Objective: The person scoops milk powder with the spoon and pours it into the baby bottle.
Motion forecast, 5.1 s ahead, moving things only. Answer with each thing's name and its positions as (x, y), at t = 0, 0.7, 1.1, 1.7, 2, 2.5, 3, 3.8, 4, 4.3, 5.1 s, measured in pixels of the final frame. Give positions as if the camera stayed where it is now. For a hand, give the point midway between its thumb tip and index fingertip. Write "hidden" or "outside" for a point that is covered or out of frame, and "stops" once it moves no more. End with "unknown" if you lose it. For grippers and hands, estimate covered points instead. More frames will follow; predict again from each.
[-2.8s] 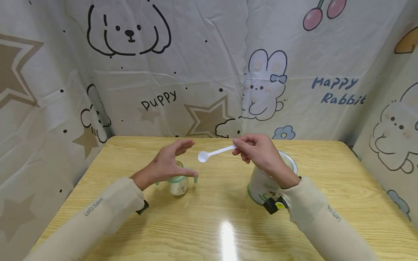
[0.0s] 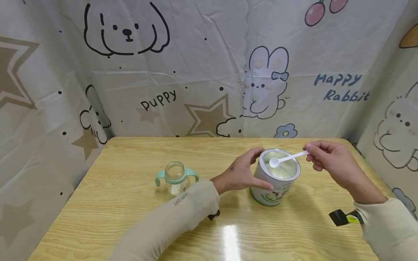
white plastic measuring spoon: (288, 158) (289, 163) (286, 163) (280, 163) (279, 164) (282, 161) (287, 160) stops
right hand: (301, 149) (297, 154) (289, 155) (276, 156) (277, 158) (291, 151) (301, 153) stops

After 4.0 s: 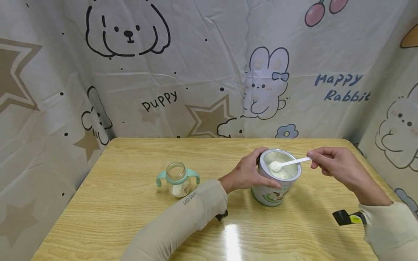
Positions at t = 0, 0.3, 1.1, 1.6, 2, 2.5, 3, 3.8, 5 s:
white plastic measuring spoon: (290, 163) (291, 163) (290, 161) (291, 154) (289, 150) (283, 149) (276, 147) (261, 145) (232, 147)
left hand: (274, 166) (274, 166) (272, 165) (262, 160) (254, 159) (245, 157) (236, 154) (220, 153) (194, 155)
right hand: (304, 155) (304, 155) (304, 154) (306, 148) (305, 143) (299, 140) (292, 140) (277, 137) (246, 139)

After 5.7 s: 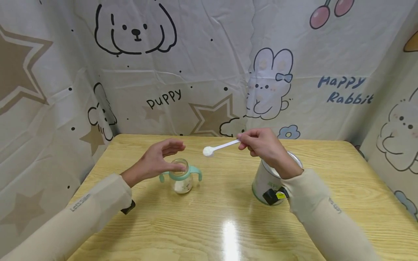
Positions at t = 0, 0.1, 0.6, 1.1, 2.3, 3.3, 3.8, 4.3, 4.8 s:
white plastic measuring spoon: (221, 146) (220, 146) (209, 148) (199, 151) (191, 159) (190, 161) (198, 153) (213, 150) (228, 149)
left hand: (185, 155) (183, 157) (180, 160) (180, 163) (182, 166) (182, 165) (186, 158) (192, 156) (199, 156)
right hand: (237, 139) (234, 139) (223, 140) (213, 142) (201, 149) (203, 153) (212, 144) (227, 141) (241, 139)

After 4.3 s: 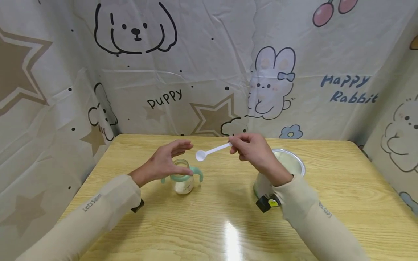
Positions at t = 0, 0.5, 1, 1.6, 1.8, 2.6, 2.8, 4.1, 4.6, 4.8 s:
white plastic measuring spoon: (214, 151) (229, 150) (242, 148) (264, 147) (271, 148) (289, 152) (291, 153) (287, 163) (290, 170) (290, 167)
left hand: (193, 157) (200, 157) (210, 158) (226, 158) unknown
right hand: (228, 142) (242, 140) (256, 138) (277, 136) (284, 137) (301, 137) (303, 140) (291, 154) (288, 162) (291, 156)

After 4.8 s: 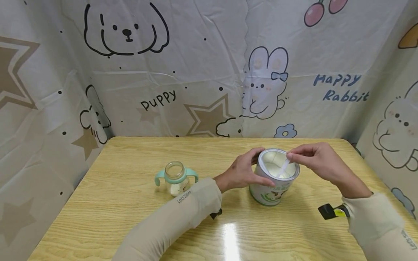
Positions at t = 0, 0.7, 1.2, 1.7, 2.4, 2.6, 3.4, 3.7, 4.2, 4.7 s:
white plastic measuring spoon: (285, 167) (286, 160) (287, 156) (285, 150) (281, 144) (278, 143) (264, 142) (259, 141) (247, 141) (238, 144)
left hand: (270, 166) (270, 166) (264, 164) (253, 161) (238, 156) (235, 155) (222, 152) (217, 151) (206, 152) (195, 152)
right hand: (285, 155) (297, 148) (299, 145) (297, 139) (295, 133) (293, 132) (279, 130) (274, 130) (261, 130) (252, 132)

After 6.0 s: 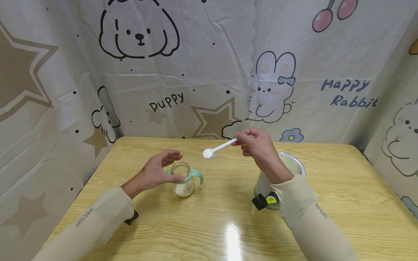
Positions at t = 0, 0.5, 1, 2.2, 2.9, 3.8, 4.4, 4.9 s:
white plastic measuring spoon: (220, 147) (212, 150) (203, 154) (191, 163) (191, 164) (205, 152) (229, 149) (245, 148)
left hand: (183, 164) (183, 169) (183, 170) (182, 171) (182, 171) (190, 163) (204, 158) (219, 157)
right hand: (236, 137) (227, 140) (218, 144) (204, 157) (206, 159) (221, 145) (245, 140) (261, 138)

